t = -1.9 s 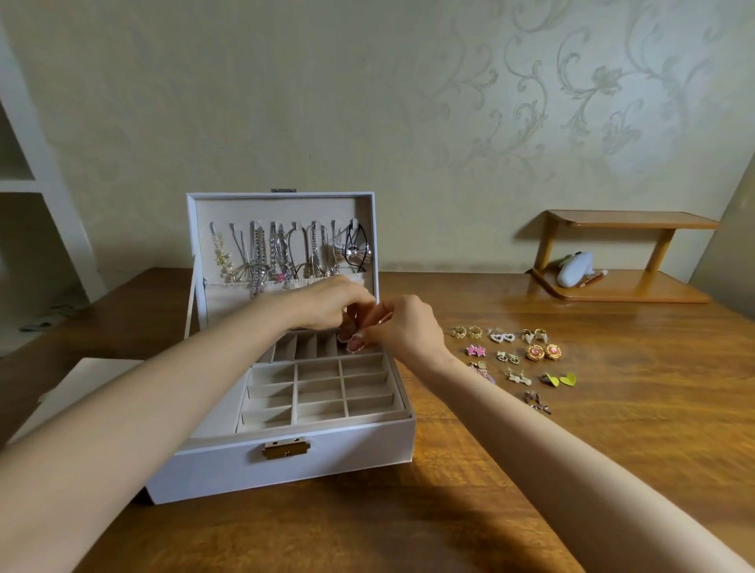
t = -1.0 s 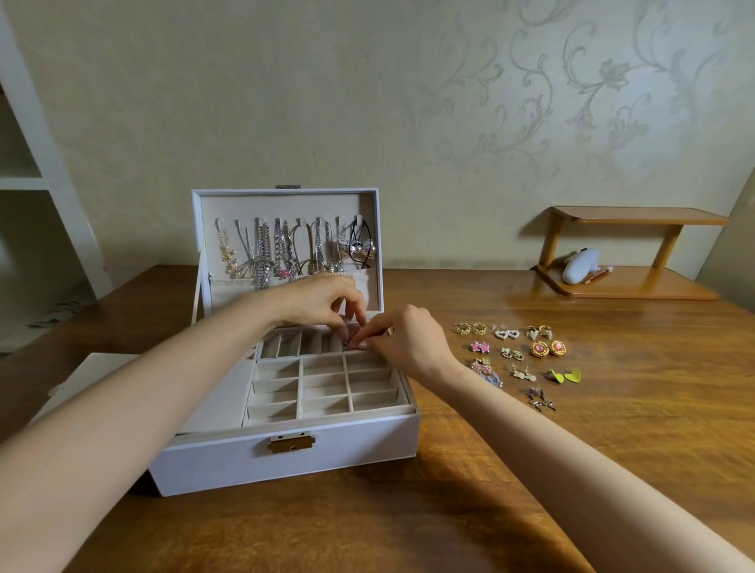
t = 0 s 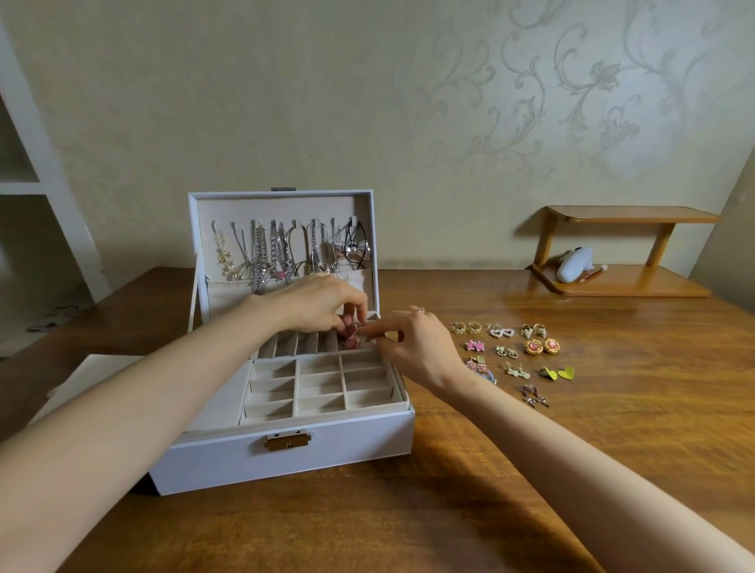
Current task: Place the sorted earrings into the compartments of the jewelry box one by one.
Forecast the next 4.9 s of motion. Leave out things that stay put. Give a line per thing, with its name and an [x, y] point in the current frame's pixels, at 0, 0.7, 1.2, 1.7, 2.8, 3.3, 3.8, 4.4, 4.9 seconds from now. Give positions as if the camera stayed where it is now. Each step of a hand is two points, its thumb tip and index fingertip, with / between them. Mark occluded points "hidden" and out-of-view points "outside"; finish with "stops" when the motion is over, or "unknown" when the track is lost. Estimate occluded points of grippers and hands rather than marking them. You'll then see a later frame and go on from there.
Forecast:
gold pearl earring: [458, 328] [456, 318] [454, 312] [356, 302] [336, 328] [337, 335] [333, 331] [331, 338] [331, 338]
gold pearl earring: [474, 328] hidden hidden [391, 309] [363, 326] [361, 325] [341, 329] [338, 336] [335, 339]
left hand: [348, 324]/[366, 321] [456, 321]/[465, 310] [460, 316]/[455, 302] [346, 303]/[358, 296] [330, 329]/[339, 324] [327, 330]/[335, 332] [323, 324]/[336, 320] [331, 338]/[328, 329] [333, 341]/[326, 334]
right hand: [376, 337]/[355, 330] [476, 328]/[464, 314] [478, 313]/[464, 309] [397, 310]/[383, 304] [373, 323]/[364, 316] [372, 325]/[362, 319] [354, 328]/[337, 317] [352, 326]/[334, 326] [343, 329]/[326, 331]

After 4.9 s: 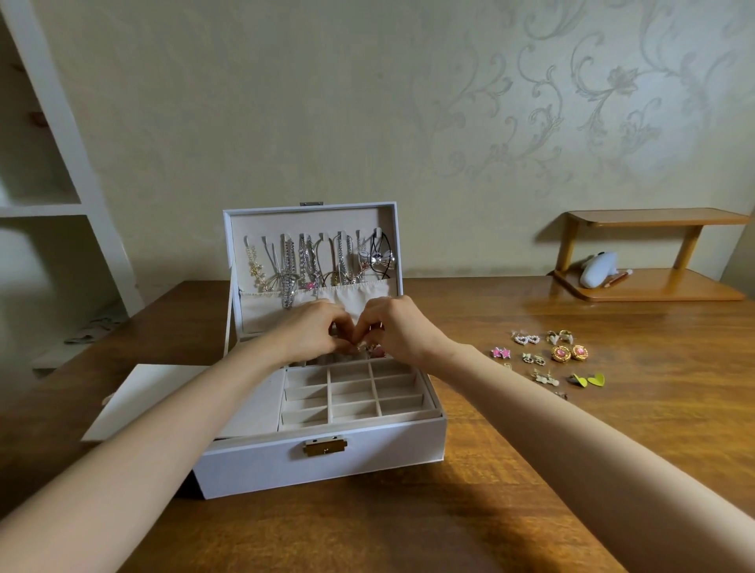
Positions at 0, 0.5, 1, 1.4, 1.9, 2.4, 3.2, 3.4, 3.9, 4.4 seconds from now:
white heart earring: [519, 338] [519, 338] [519, 338] [519, 338] [519, 338] [519, 338] [513, 336] [505, 323] [423, 323] [348, 335]
white heart earring: [533, 339] [533, 339] [533, 339] [533, 339] [533, 339] [533, 339] [524, 338] [520, 323] [469, 310] [389, 332]
left hand: [361, 349]/[354, 342] [359, 349]/[357, 343] [368, 343]/[361, 346] [363, 351]/[360, 347] [406, 316]/[405, 308] [513, 326]/[512, 315] [506, 318]/[513, 319] [508, 308]/[509, 309] [424, 311]/[427, 309] [346, 335]/[353, 328]
right hand: [371, 337]/[355, 340] [380, 342]/[369, 338] [391, 344]/[373, 343] [393, 345]/[377, 344] [447, 326]/[438, 322] [536, 324]/[529, 321] [527, 324]/[528, 324] [527, 315]/[531, 316] [466, 310]/[457, 304] [390, 320]/[383, 319]

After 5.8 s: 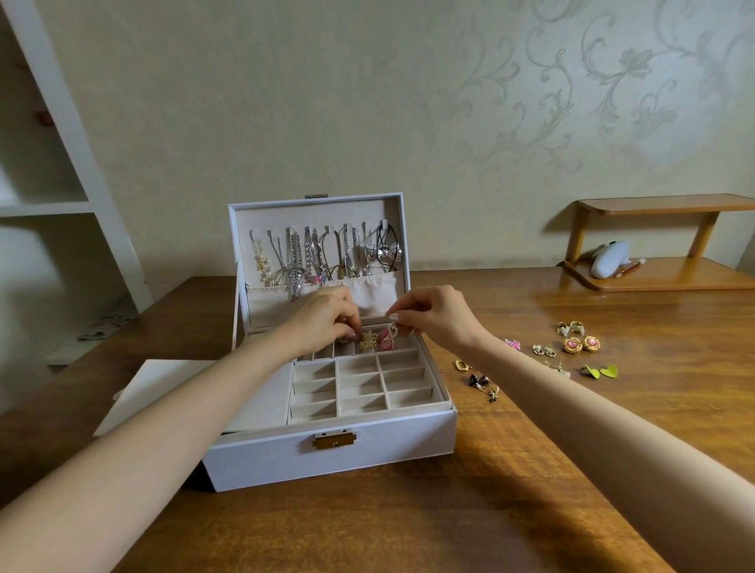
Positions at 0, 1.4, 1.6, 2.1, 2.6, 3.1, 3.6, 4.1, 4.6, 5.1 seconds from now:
white heart earring: [393, 327] [352, 339] [352, 337] [354, 342] [349, 339] [344, 342] stops
pale gold hoop earring: [563, 330] [563, 330] [563, 330] [563, 330] [563, 330] [563, 330] [563, 330] [564, 326] [543, 301] [409, 300]
pale gold hoop earring: [577, 328] [577, 328] [577, 328] [577, 328] [577, 328] [577, 328] [577, 328] [575, 325] [564, 304] [437, 299]
left hand: [358, 331]/[360, 329] [344, 348]/[343, 341] [343, 341]/[346, 337] [346, 353]/[348, 344] [337, 336]/[344, 342] [389, 313]/[390, 307] [540, 321]/[537, 315] [553, 319]/[562, 318] [545, 301]/[547, 290] [404, 295]/[404, 295]
right hand: [395, 317]/[391, 315] [357, 332]/[352, 332] [358, 332]/[353, 330] [351, 338]/[352, 333] [360, 335]/[353, 333] [413, 305]/[413, 307] [575, 314]/[568, 314] [575, 325]/[576, 327] [565, 307]/[558, 298] [437, 303]/[437, 304]

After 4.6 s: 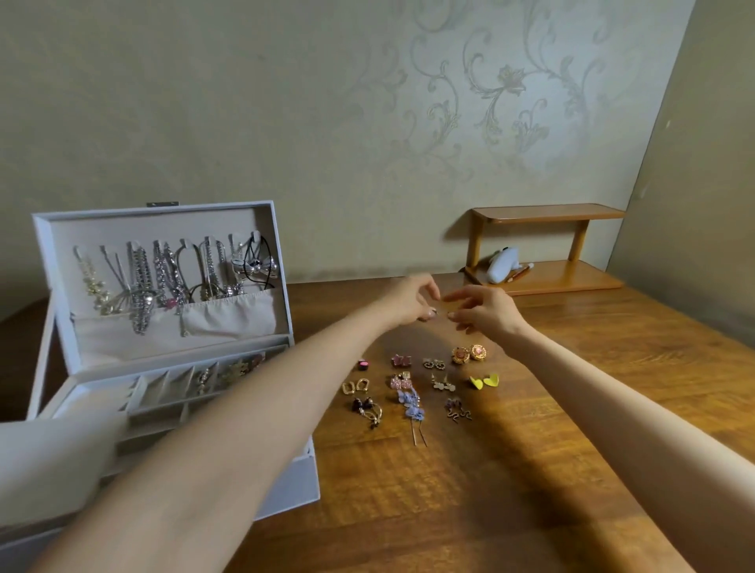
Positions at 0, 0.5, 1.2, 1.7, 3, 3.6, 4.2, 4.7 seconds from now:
pale gold hoop earring: [433, 312] [280, 322] [198, 358] [189, 370] [183, 382] [176, 379] [187, 382] [187, 382]
pale gold hoop earring: [452, 314] [312, 320] [217, 351] [211, 352] [185, 377] [191, 375] stops
left hand: [434, 312]/[437, 301] [275, 317]/[275, 317] [204, 362]/[195, 362] [186, 361]/[188, 364] [173, 382]/[170, 379] [172, 387]/[145, 387] [174, 362]/[178, 361] [167, 365]/[195, 367]
right hand: [453, 317]/[447, 308] [313, 323]/[313, 325] [226, 347]/[225, 347] [223, 349]/[216, 346] [204, 370]/[187, 366] [214, 355]/[189, 361] [229, 352]/[197, 357] [242, 351]/[204, 357]

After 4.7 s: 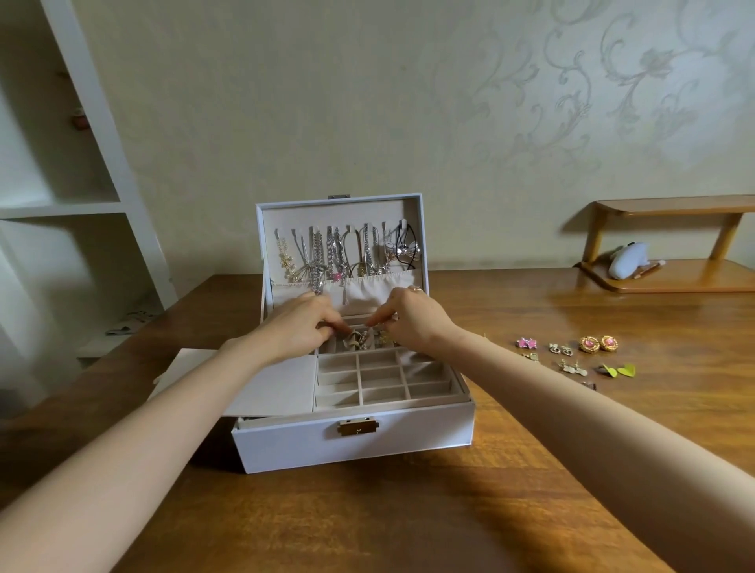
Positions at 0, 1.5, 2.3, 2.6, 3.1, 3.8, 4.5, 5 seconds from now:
black bow pink gem earring: hidden [473, 342] [479, 326] [456, 314] [359, 320] [323, 332] [331, 336] [332, 338]
black bow pink gem earring: [487, 342] [487, 342] [492, 329] [479, 319] [387, 325] [353, 330] [355, 329] [345, 327]
left hand: [338, 325]/[356, 329] [480, 334]/[477, 320] [467, 308]/[474, 313] [456, 303]/[454, 304] [362, 312]/[356, 309] [322, 318]/[320, 317] [328, 321]/[339, 326] [342, 331]/[337, 326]
right hand: [394, 319]/[363, 322] [541, 327]/[533, 322] [491, 321]/[487, 322] [475, 309]/[480, 311] [387, 317]/[391, 316] [355, 315]/[347, 315] stops

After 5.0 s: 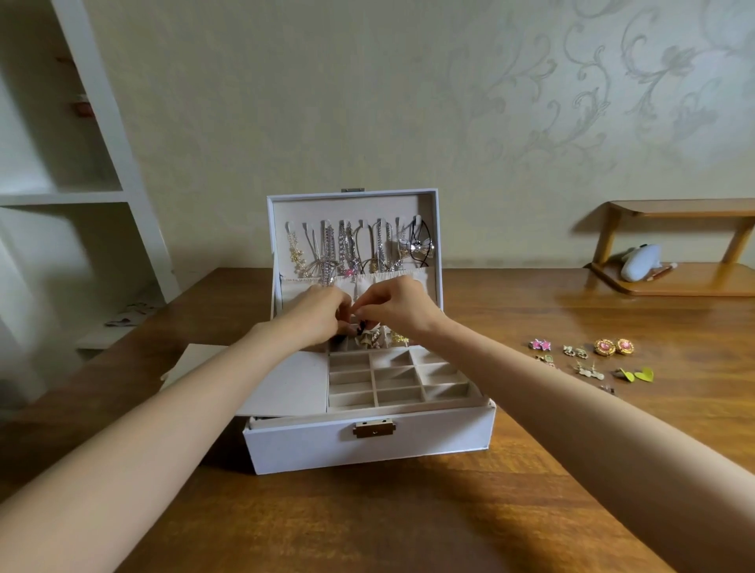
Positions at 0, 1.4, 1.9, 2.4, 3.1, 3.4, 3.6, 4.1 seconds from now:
black bow pink gem earring: [357, 325] [345, 340] [345, 337] [344, 337] [349, 341] stops
left hand: [353, 329]/[348, 324] [341, 350]/[340, 334] [337, 345]/[337, 330] [323, 341]/[339, 328] [334, 319]/[344, 319] [333, 325]/[335, 321] stops
right hand: [364, 315]/[357, 312] [356, 329]/[340, 329] [354, 329]/[345, 329] [353, 329]/[349, 332] [371, 311]/[353, 314] [354, 321]/[345, 318] [353, 325]/[348, 321] [359, 323]/[351, 324]

